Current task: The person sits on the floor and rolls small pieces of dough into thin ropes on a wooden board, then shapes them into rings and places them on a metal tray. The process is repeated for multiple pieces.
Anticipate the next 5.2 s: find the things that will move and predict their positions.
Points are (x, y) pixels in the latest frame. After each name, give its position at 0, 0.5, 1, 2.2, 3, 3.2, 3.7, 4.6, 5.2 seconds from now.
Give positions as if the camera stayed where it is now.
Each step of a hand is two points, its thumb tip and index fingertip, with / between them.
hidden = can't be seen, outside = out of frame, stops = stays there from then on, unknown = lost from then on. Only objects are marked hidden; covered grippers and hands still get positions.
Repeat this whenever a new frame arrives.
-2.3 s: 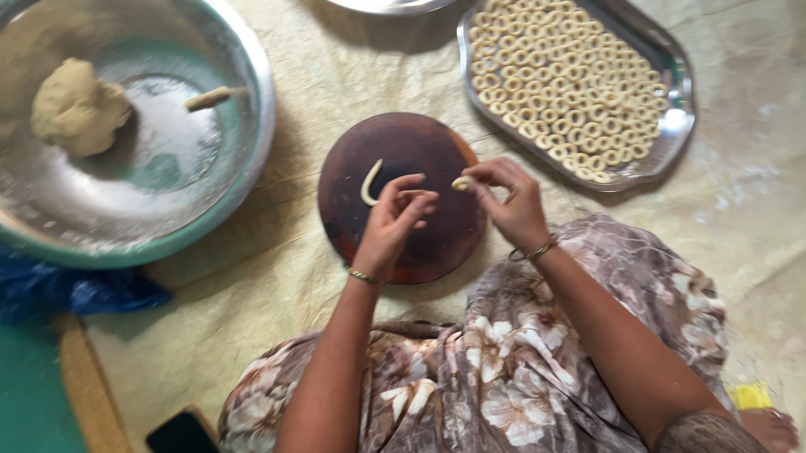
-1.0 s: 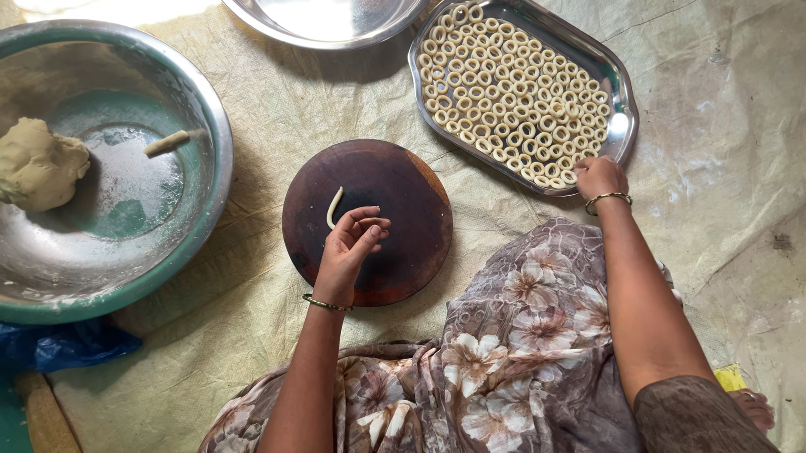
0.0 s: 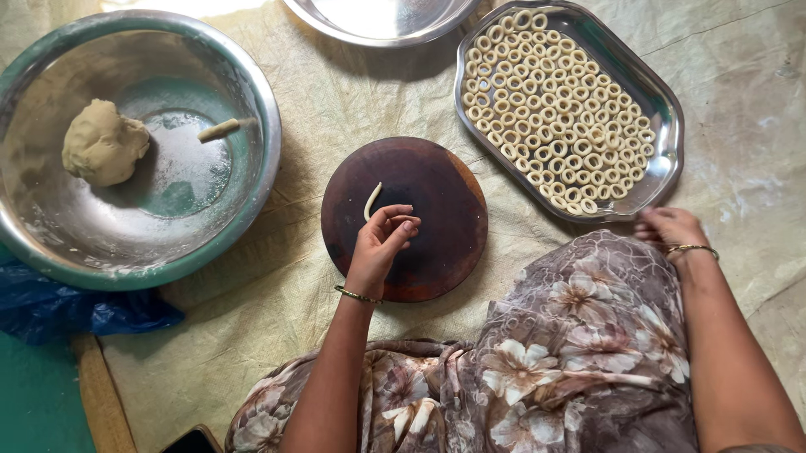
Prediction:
metal tray of dough rings: (568, 111) (575, 113) (566, 87) stops
left hand: (409, 223)/(410, 211) (416, 230)/(417, 212) (422, 230)/(423, 214) (333, 213)/(333, 206) (338, 212)/(340, 207) stops
right hand: (651, 206)/(648, 212) (658, 185)/(660, 192) (608, 204)/(611, 203) (491, 144)/(495, 131) (472, 125)/(477, 123) (481, 120)/(488, 122) (505, 123)/(506, 121) (479, 123)/(481, 123) (478, 126)/(479, 124)

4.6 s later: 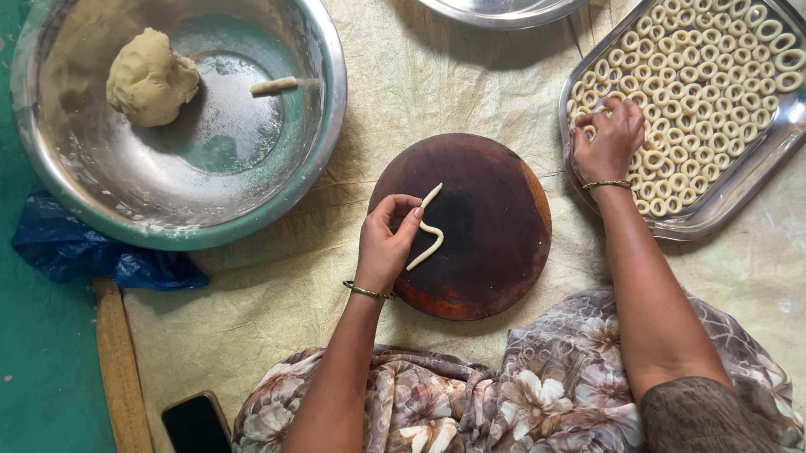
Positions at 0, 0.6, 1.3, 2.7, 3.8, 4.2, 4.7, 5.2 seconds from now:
thin dough rope: (428, 228) (428, 228) (428, 228) (448, 222) (430, 224) (430, 187) (430, 253) (437, 224)
left hand: (421, 210)/(421, 207) (419, 210)/(420, 208) (408, 204)/(408, 202) (398, 216)/(382, 200) (394, 212)/(378, 196) (394, 211)/(377, 193) (393, 206)/(374, 196) (384, 202)/(365, 195)
right hand: (577, 134)/(580, 133) (576, 137)/(577, 135) (584, 129)/(584, 122) (488, 177)/(498, 148) (438, 209)/(447, 163) (444, 144)/(459, 97) (437, 267)/(447, 215) (407, 209)/(415, 163)

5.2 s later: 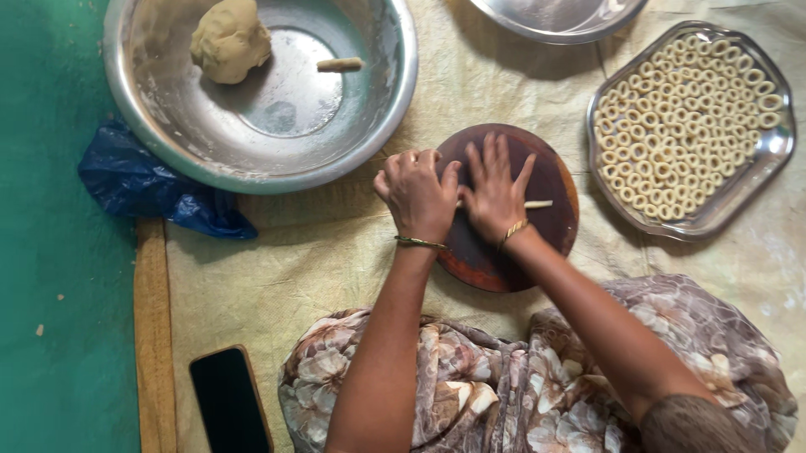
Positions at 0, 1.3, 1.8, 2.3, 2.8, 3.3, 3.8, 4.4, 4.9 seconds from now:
thin dough rope: (485, 204) (511, 191) stops
left hand: (457, 165)/(437, 158) (490, 207)/(477, 197) (516, 249)/(503, 235) (525, 241)/(507, 231) (541, 234)/(526, 223) (565, 236)/(547, 225) (553, 227)/(538, 215) (576, 224)/(565, 213) (561, 198)/(552, 186)

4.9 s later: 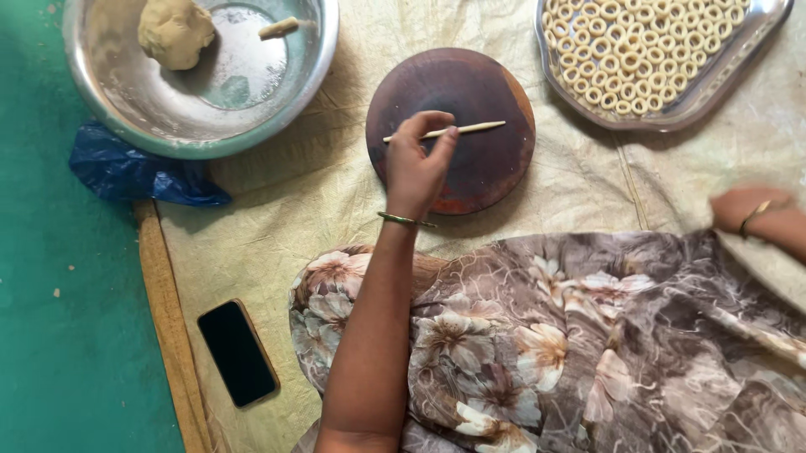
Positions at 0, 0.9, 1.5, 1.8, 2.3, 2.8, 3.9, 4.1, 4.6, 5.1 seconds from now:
thin dough rope: (445, 131) (423, 122) (451, 144) (453, 143) (451, 143) (451, 143) (449, 144) (448, 140) (459, 141) (446, 132)
left hand: (452, 128)/(447, 120) (390, 88)/(381, 79) (424, 101)/(417, 89) (454, 140)/(447, 112) (453, 145)/(450, 115) (456, 139)/(450, 115) (458, 134)/(449, 112) (457, 130)/(449, 110) (453, 125)/(444, 108) (449, 120)/(441, 105)
right hand: (715, 205)/(726, 214) (426, 91)/(437, 50) (485, 125)/(504, 77) (500, 146)/(503, 123) (497, 135)/(501, 129) (495, 140)/(495, 131) (489, 142)/(494, 133) (486, 142)/(493, 125) (463, 186)/(488, 131) (459, 163)/(483, 109)

